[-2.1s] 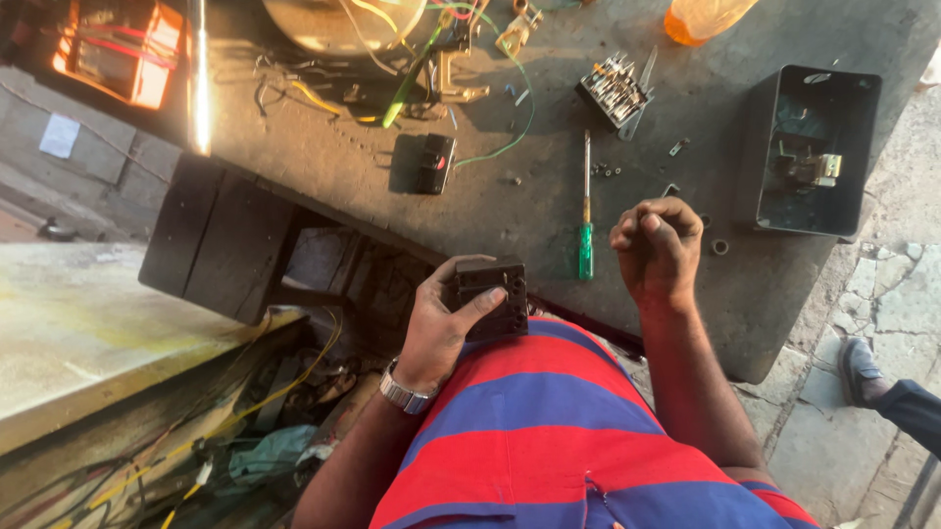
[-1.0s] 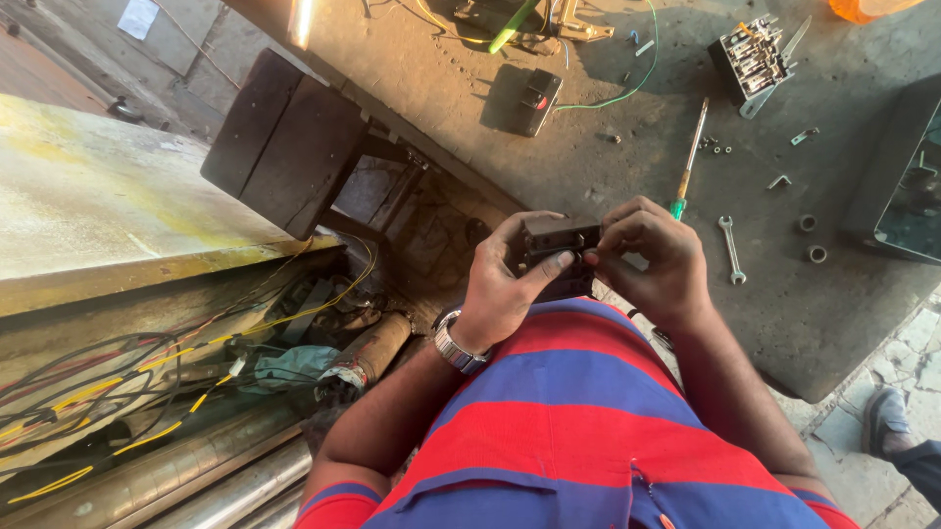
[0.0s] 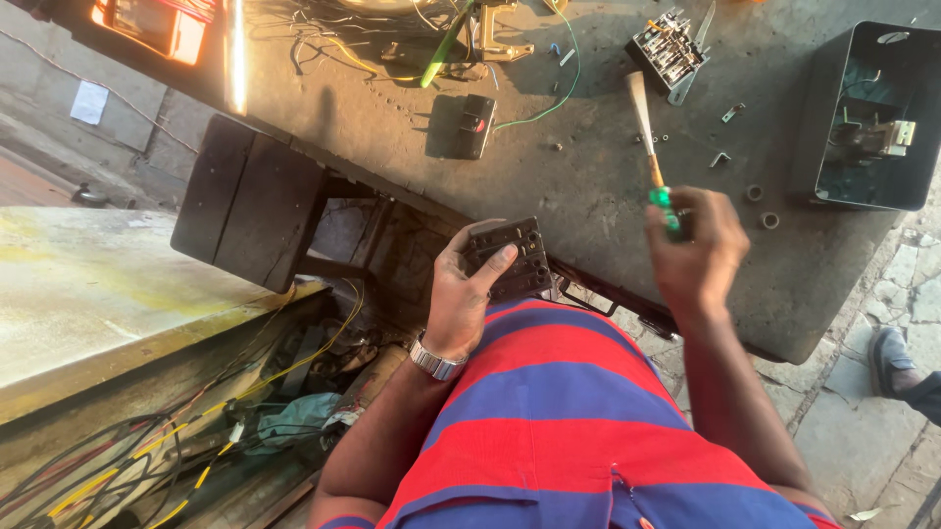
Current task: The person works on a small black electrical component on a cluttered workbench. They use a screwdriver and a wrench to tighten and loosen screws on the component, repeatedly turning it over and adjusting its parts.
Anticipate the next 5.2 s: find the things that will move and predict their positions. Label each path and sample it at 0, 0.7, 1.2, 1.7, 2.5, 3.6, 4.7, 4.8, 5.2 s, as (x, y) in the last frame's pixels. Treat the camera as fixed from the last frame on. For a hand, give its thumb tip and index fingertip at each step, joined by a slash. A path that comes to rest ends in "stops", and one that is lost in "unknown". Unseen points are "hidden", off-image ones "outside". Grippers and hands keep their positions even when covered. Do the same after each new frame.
black electrical terminal block: (510, 259) (513, 251) (511, 253) (511, 256) (509, 251) (514, 223) (534, 270) (537, 274) (548, 277)
green-handled screwdriver: (653, 159) (663, 264) (673, 244) (646, 259) (587, 270) (584, 219) (697, 308) (710, 323) (697, 334)
left hand: (511, 249)/(507, 224) (516, 241)/(509, 215) (512, 241)/(504, 216) (516, 247)/(507, 220) (514, 235)/(505, 215) (519, 209)/(514, 196) (536, 259)/(523, 232) (541, 262)/(527, 235) (558, 267)/(543, 242)
right hand: (655, 209)/(674, 196) (701, 270)/(839, 258) (722, 258)/(843, 234) (685, 268)/(782, 246) (692, 269)/(673, 242) (654, 211)/(649, 174) (736, 316)/(795, 299) (751, 345)/(794, 328) (733, 355)/(759, 333)

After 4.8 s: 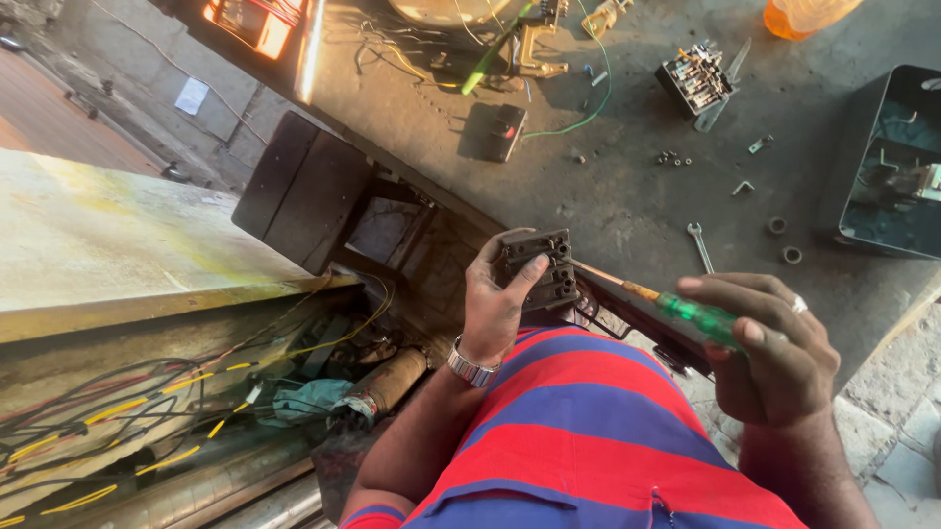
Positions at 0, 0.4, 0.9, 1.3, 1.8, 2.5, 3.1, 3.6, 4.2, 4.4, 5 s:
black electrical terminal block: (538, 270) (551, 278) (545, 253) (567, 251) (565, 241) (539, 234) (544, 235) (555, 231) (543, 232) stops
green-handled screwdriver: (657, 297) (653, 315) (634, 310) (620, 324) (627, 305) (624, 302) (620, 293) (616, 295) (609, 293) (605, 287) (607, 282)
left hand: (542, 258)/(534, 234) (561, 268)/(551, 244) (559, 259)/(547, 231) (576, 255)/(568, 226) (575, 250)/(574, 221) (556, 222)/(550, 196) (561, 227)/(556, 202) (568, 236)/(567, 207) (560, 229)/(554, 198) (557, 222)/(551, 192) (558, 220)/(552, 190)
right hand: (714, 340)/(741, 314) (703, 355)/(726, 332) (689, 369)/(661, 316) (641, 343)/(620, 323) (635, 339)/(631, 308) (634, 334)/(631, 308) (632, 326)/(627, 300) (630, 331)/(626, 299) (623, 327)/(620, 300) (621, 319)/(616, 298) (630, 323)/(617, 293)

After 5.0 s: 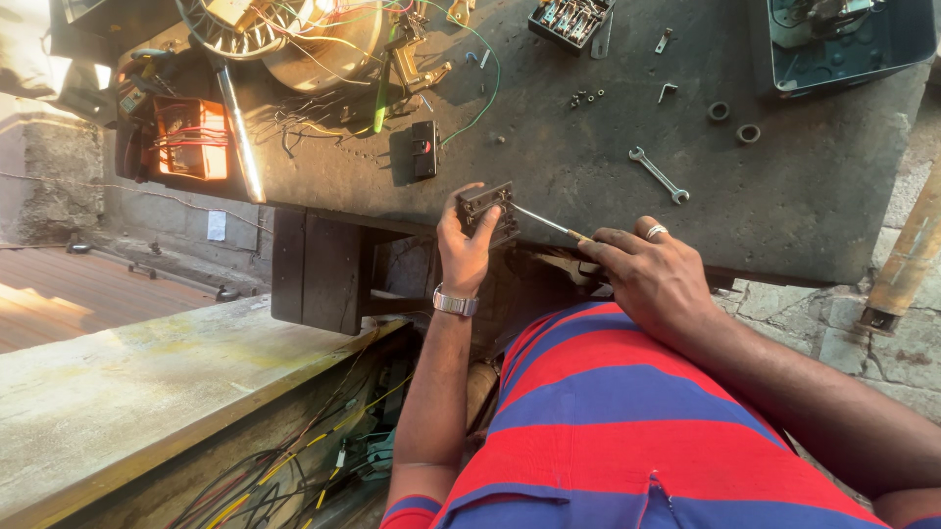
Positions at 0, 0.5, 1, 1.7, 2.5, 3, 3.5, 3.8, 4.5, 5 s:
black electrical terminal block: (487, 213) (509, 209) (504, 211) (482, 249) (374, 289) (353, 297) (355, 289) (411, 259) (527, 272) (546, 272)
green-handled screwdriver: (575, 235) (587, 239) (587, 249) (581, 106) stops
small L-shaped metal contact: (668, 90) (668, 90) (668, 90) (557, 183) (419, 299) (382, 311) (386, 293) hidden hidden hidden
left hand: (500, 199)/(485, 175) (521, 206)/(510, 179) (519, 206)/(507, 176) (463, 246)/(459, 216) (330, 275)/(377, 270) (300, 276)/(349, 281) (313, 275)/(356, 273) (372, 227)/(402, 229) (499, 237)/(495, 233) (508, 240)/(502, 233)
right hand: (612, 265)/(586, 242) (627, 278)/(594, 240) (608, 275)/(592, 258) (672, 89)/(650, 69) (450, 308)/(437, 297) (410, 323)/(405, 310) (404, 303)/(395, 288) (443, 278)/(435, 276) (559, 289)/(550, 280) (543, 246)/(526, 245)

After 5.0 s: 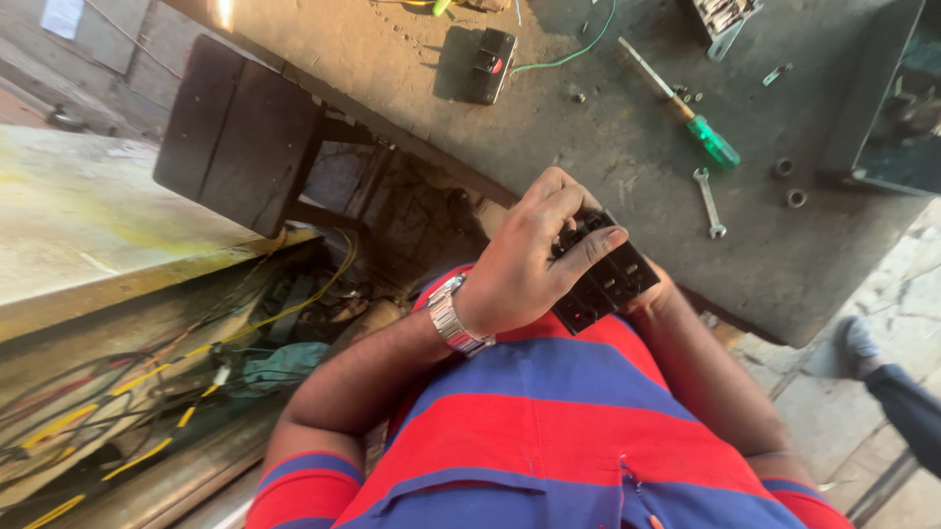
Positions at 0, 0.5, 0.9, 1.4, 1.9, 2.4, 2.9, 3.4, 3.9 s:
black electrical terminal block: (600, 272) (654, 249) (671, 244) (663, 247) (688, 221) (789, 170) (852, 155) (750, 93) (597, 160)
left hand: (619, 238)/(596, 222) (661, 207)/(634, 191) (692, 209)/(651, 192) (697, 204)/(664, 192) (742, 170)/(707, 162) (908, 129)/(855, 106) outside/(938, 79) (796, 52)/(776, 29) (600, 173)/(609, 150)
right hand: (585, 236)/(555, 225) (653, 192)/(613, 167) (653, 188)/(615, 169) (652, 179)/(614, 151) (667, 226)/(641, 123) (781, 219)/(718, 109) (843, 150)/(778, 57) (767, 149)/(731, 100) (623, 194)/(605, 172)

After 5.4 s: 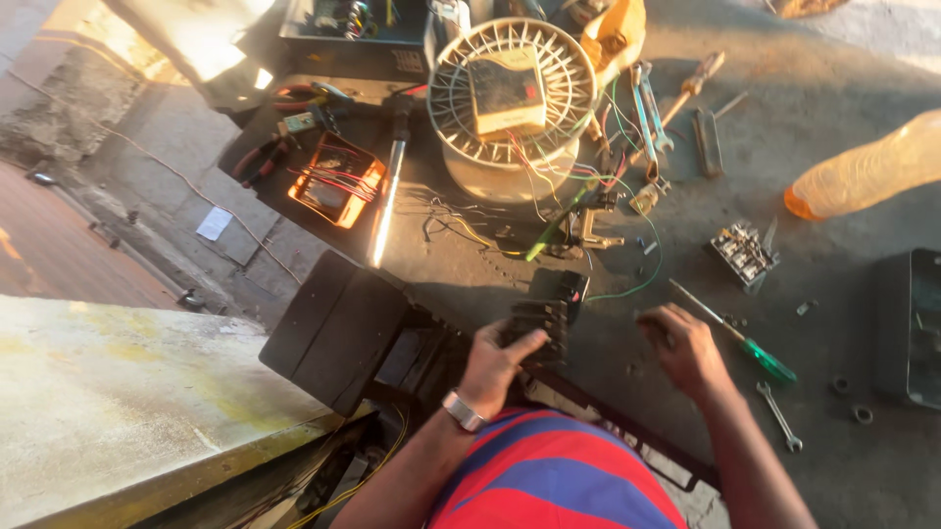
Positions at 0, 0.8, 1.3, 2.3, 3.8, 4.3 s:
black electrical terminal block: (535, 334) (703, 400) (756, 439) (750, 445) (628, 389) (632, 394)
green-handled screwdriver: (735, 332) (735, 332) (735, 332) (735, 332) (789, 361) (834, 454)
left hand: (540, 336)/(544, 325) (711, 412)/(705, 384) (760, 453)/(753, 424) (762, 459)/(757, 437) (634, 397)/(631, 380) (640, 402)/(634, 381)
right hand: (643, 330)/(637, 319) (730, 440)/(735, 425) (787, 468)/(794, 457) (776, 464)/(795, 446) (807, 382)/(822, 372) (869, 477)/(916, 447)

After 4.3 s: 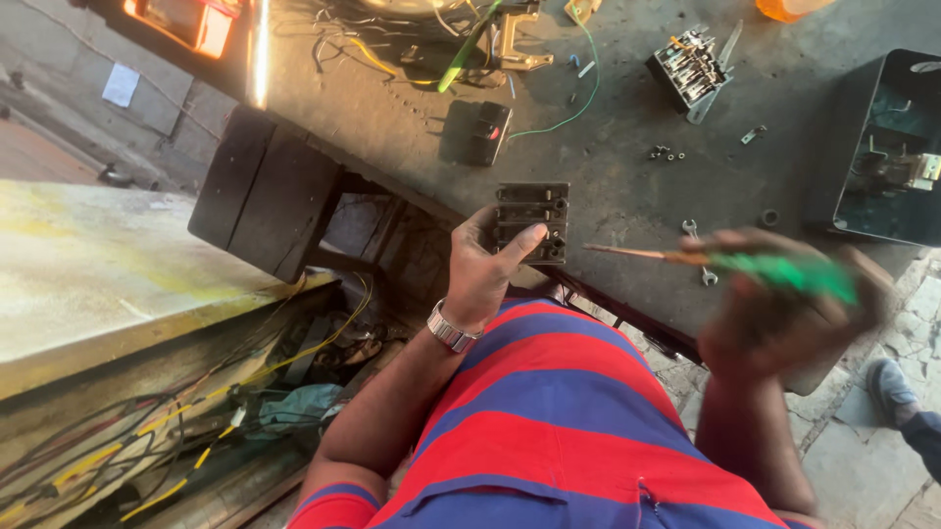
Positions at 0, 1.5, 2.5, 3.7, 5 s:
green-handled screwdriver: (709, 260) (632, 259) (610, 227) (582, 255) (632, 262)
right hand: (735, 278)/(790, 244) (680, 277)/(691, 258) (674, 232)/(672, 199) (634, 261)/(605, 241) (696, 295)/(714, 278)

